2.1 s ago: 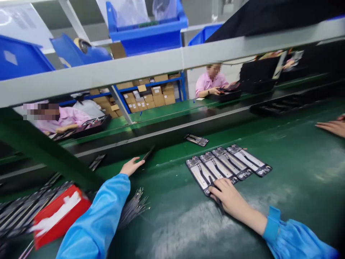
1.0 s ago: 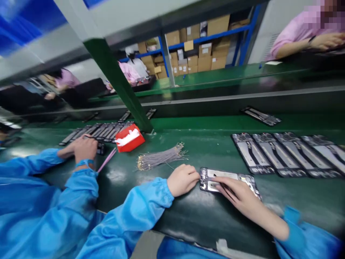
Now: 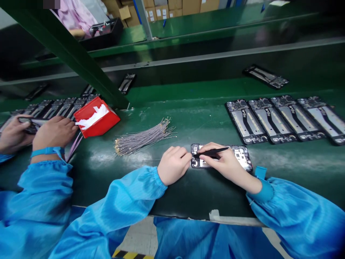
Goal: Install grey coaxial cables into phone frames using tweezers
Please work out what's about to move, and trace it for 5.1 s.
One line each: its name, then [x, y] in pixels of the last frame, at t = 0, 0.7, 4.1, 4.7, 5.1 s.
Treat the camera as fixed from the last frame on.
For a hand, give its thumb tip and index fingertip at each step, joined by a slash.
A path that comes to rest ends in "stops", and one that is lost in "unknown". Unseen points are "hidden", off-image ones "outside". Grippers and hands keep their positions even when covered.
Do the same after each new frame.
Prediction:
black and silver phone frame: [246, 121] [246, 121] [246, 121] [241, 129] [272, 129]
black and silver phone frame: [271, 120] [271, 120] [271, 120] [271, 120] [273, 138]
left hand: [191, 158]/[187, 160] [191, 159]/[187, 162] [275, 159]/[272, 137] [260, 158]/[259, 149] [259, 153]/[281, 148]

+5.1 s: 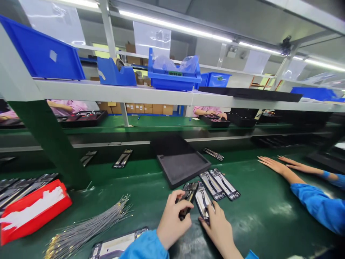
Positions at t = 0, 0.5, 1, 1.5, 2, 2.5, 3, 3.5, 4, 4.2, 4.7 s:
black and silver phone frame: [188, 198] [172, 167] [171, 172] [169, 194] [215, 223] stops
black and silver phone frame: [203, 201] [201, 172] [185, 168] [185, 168] [188, 191] [187, 193] [206, 212] [232, 220] stops
black and silver phone frame: [212, 186] [210, 186] [208, 185] [232, 233] [237, 218] [242, 203] stops
black and silver phone frame: [225, 184] [225, 184] [225, 184] [225, 184] [225, 184] [221, 180] [233, 177] [221, 169] [222, 172] stops
black and silver phone frame: [123, 158] [123, 158] [123, 158] [123, 158] [123, 158] [123, 158] [123, 158] [123, 158] [123, 158] [146, 154] [188, 159]
black foam tray: [180, 160] [180, 160] [180, 164] [185, 183] [184, 184] [185, 183] [201, 195] [217, 198] [223, 197] stops
left hand: [184, 218]/[193, 211] [186, 180]/[180, 170] [182, 190]/[180, 180] [182, 226]/[180, 205] [196, 227]/[195, 205] [196, 227]/[196, 208] [222, 254]/[216, 230] [243, 252]/[238, 232] [153, 168]/[150, 164] [155, 164]/[151, 161] [193, 173]/[192, 164]
right hand: [204, 219]/[206, 210] [204, 179]/[204, 176] [210, 189]/[209, 182] [248, 253]/[238, 232] unknown

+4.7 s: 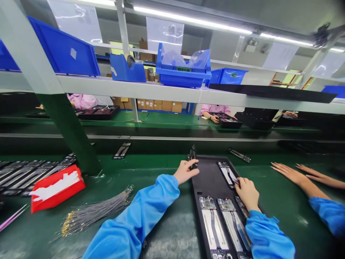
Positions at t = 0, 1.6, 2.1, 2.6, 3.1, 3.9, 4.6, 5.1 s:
black tweezers: hidden hidden hidden hidden hidden [201, 177] [185, 213] [189, 218]
black and silver phone frame: [111, 243] [111, 243] [111, 243] [111, 243] [111, 243] [115, 243] [156, 215] [158, 213]
black and silver phone frame: [192, 157] [202, 172] stops
black and silver phone frame: [122, 150] [212, 161] [221, 178] [211, 172] [216, 173] [219, 172] stops
left hand: [197, 171]/[196, 162] [201, 165]/[201, 163] [225, 191]/[221, 183] [214, 187]/[211, 177] [220, 191]/[220, 180] [136, 258]/[145, 225] [129, 221]/[133, 214] [163, 233]/[161, 235]
right hand: [238, 183]/[238, 180] [237, 183]/[238, 181] [237, 182]/[237, 181] [238, 183]/[236, 181] [230, 183]/[233, 183] [198, 181]/[199, 178] [184, 214]/[180, 210] [184, 218]/[183, 220]

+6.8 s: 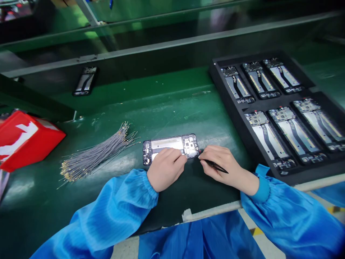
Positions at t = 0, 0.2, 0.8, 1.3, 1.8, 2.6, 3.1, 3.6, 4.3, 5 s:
black tweezers: [215, 165] [215, 162] [218, 152] [218, 157] [216, 154] [202, 150] [202, 149] [198, 145] [194, 143] [193, 142]
left hand: [184, 161]/[182, 163] [184, 160]/[183, 163] [184, 159]/[182, 162] [185, 159]/[183, 161] [186, 159]/[184, 160] [186, 154]/[188, 153] [186, 163]/[193, 160] [178, 161]/[187, 159] [175, 164]/[186, 160] [172, 163]/[183, 161]
right hand: [201, 161]/[201, 164] [201, 158]/[201, 162] [203, 156]/[201, 156] [202, 159]/[199, 161] [201, 158]/[199, 158] [196, 154]/[188, 149] [196, 154]/[188, 148] [195, 153]/[186, 144] [191, 153]/[185, 143] [188, 155]/[184, 142]

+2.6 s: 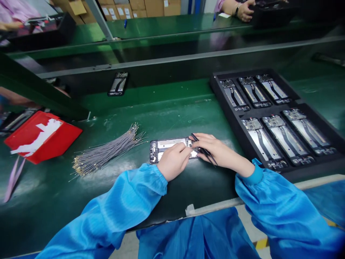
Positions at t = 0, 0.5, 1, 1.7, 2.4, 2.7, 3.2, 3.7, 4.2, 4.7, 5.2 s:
black tweezers: [204, 150] [204, 149] [200, 145] [197, 143] [195, 143] [194, 141] [192, 141] [191, 144] [189, 146] [188, 145] [185, 144]
left hand: [189, 153]/[191, 153] [189, 161]/[196, 160] [182, 159]/[190, 158] [180, 162]/[189, 159] [177, 161]/[187, 160] [177, 161]/[187, 162] [177, 162]/[187, 163] [177, 156]/[182, 157] [177, 156]/[180, 158] [178, 156]/[181, 157] [177, 162]/[181, 164]
right hand: [198, 153]/[191, 149] [199, 154]/[192, 148] [198, 153]/[190, 145] [194, 153]/[188, 144] [191, 155]/[188, 143] [189, 155]/[186, 142] [189, 154]/[185, 142] [189, 155]/[186, 146] [188, 149]/[183, 145] stops

